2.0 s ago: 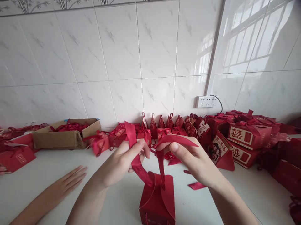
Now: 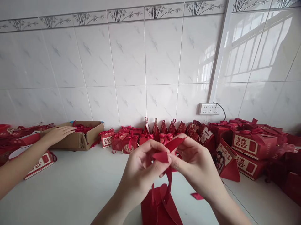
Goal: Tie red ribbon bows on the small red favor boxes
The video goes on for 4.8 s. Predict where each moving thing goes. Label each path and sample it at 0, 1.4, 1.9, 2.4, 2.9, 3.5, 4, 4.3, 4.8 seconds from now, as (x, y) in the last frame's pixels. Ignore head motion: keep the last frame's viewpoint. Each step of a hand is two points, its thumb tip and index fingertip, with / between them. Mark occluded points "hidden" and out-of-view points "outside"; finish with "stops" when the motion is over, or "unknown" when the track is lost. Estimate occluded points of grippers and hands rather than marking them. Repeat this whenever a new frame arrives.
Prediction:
small red favor box: (160, 207) (163, 222) (164, 224) (164, 224) (164, 224) (164, 224) (164, 224) (168, 224) outside
red satin ribbon: (167, 153) (162, 167) (158, 164) (159, 159) (164, 198) (164, 205) (165, 203) (167, 205) (167, 206)
left hand: (171, 158)/(168, 156) (159, 160)/(164, 171) (157, 159)/(158, 169) (142, 154)/(148, 155) (116, 186)/(115, 193) (105, 203)/(103, 205) (140, 205)/(134, 212) (150, 215)/outside (152, 213)/outside
right hand: (163, 154)/(169, 152) (162, 166)/(160, 163) (162, 164)/(152, 150) (178, 144)/(182, 138) (226, 187)/(232, 178) (238, 207)/(241, 198) (189, 200)/(187, 201) (177, 195)/(184, 209) (178, 189)/(184, 206)

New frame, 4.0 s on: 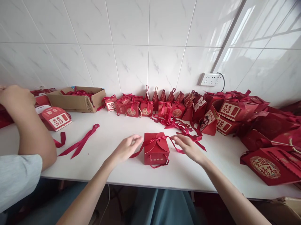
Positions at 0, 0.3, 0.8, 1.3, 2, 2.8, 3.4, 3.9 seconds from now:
small red favor box: (156, 149) (158, 150) (158, 150) (159, 150) (159, 150) (158, 153) (153, 164) (153, 166)
red satin ribbon: (158, 139) (159, 140) (159, 140) (159, 142) (160, 143) (157, 146) (154, 155) (153, 155)
left hand: (141, 139)/(137, 144) (148, 143)/(140, 152) (149, 142)/(142, 149) (148, 144)/(138, 151) (145, 145)/(136, 152) (145, 145)/(136, 151) (141, 149)/(136, 157) (141, 163)/(142, 157)
right hand: (174, 137)/(172, 140) (167, 134)/(170, 143) (167, 132)/(170, 142) (169, 136)/(176, 144) (171, 140)/(177, 148) (170, 146)/(177, 156) (165, 157)/(168, 165) (158, 152)/(158, 164)

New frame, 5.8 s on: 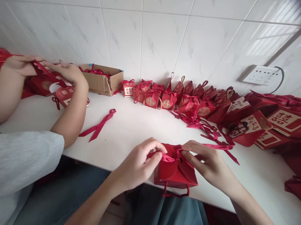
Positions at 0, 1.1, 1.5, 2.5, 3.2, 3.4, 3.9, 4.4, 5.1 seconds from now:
small red favor box: (174, 166) (178, 176) (179, 173) (180, 174) (181, 177) (180, 177) (179, 176) stops
red satin ribbon: (170, 156) (172, 153) (174, 152) (179, 153) (183, 158) (181, 158) (180, 161) (183, 164) (181, 164)
left hand: (163, 154)/(167, 159) (174, 155)/(166, 155) (178, 146)/(177, 148) (176, 154)/(175, 158) (177, 155)/(178, 167) (177, 156)/(176, 170) (172, 156)/(168, 167) (167, 162)/(169, 167) (167, 160)/(166, 168)
right hand: (182, 151)/(178, 158) (176, 151)/(170, 152) (175, 153)/(178, 154) (185, 153)/(187, 158) (192, 166)/(188, 169) (188, 162)/(185, 165) (196, 159)/(188, 163) (218, 173)/(202, 173) (192, 168)/(198, 183)

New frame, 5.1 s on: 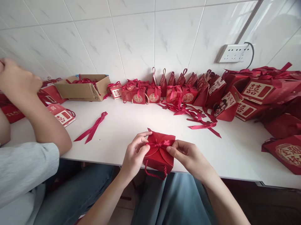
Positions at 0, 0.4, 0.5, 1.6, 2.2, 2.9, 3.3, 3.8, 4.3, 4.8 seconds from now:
small red favor box: (159, 153) (159, 153) (160, 153) (149, 147) (143, 147) (145, 147) (144, 147) (146, 147) (160, 146) (164, 145)
red satin ribbon: (159, 144) (160, 145) (161, 145) (149, 140) (142, 144) (145, 145) (145, 145) (146, 144) (160, 142) (164, 141)
left hand: (148, 144)/(148, 150) (147, 143)/(142, 150) (147, 144)/(143, 150) (138, 140)/(132, 152) (130, 143)/(125, 155) (132, 144)/(126, 155) (132, 144)/(126, 154) (134, 142)/(128, 153) (147, 139)/(141, 150) (152, 137)/(146, 148)
right hand: (166, 145)/(175, 157) (171, 145)/(179, 154) (172, 144)/(181, 154) (151, 137)/(162, 146) (144, 136)/(156, 143) (146, 140)/(162, 149) (148, 141)/(159, 148) (147, 138)/(159, 148) (166, 137)/(174, 147) (175, 134)/(180, 146)

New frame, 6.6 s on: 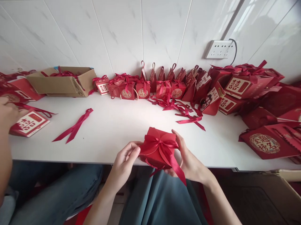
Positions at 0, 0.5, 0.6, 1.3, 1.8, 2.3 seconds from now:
small red favor box: (159, 149) (163, 150) (161, 150) (164, 154) (163, 156) (159, 161)
red satin ribbon: (161, 144) (164, 147) (162, 149) (164, 152) (162, 154) (158, 158)
left hand: (138, 147)/(141, 153) (132, 149)/(133, 155) (139, 144)/(140, 145) (147, 144)/(144, 149) (148, 153)/(147, 158) (150, 151)/(142, 157)
right hand: (166, 168)/(173, 130) (175, 168)/(174, 133) (173, 169)/(174, 133) (173, 174)/(179, 135) (173, 175)/(176, 136) (173, 177)/(170, 139)

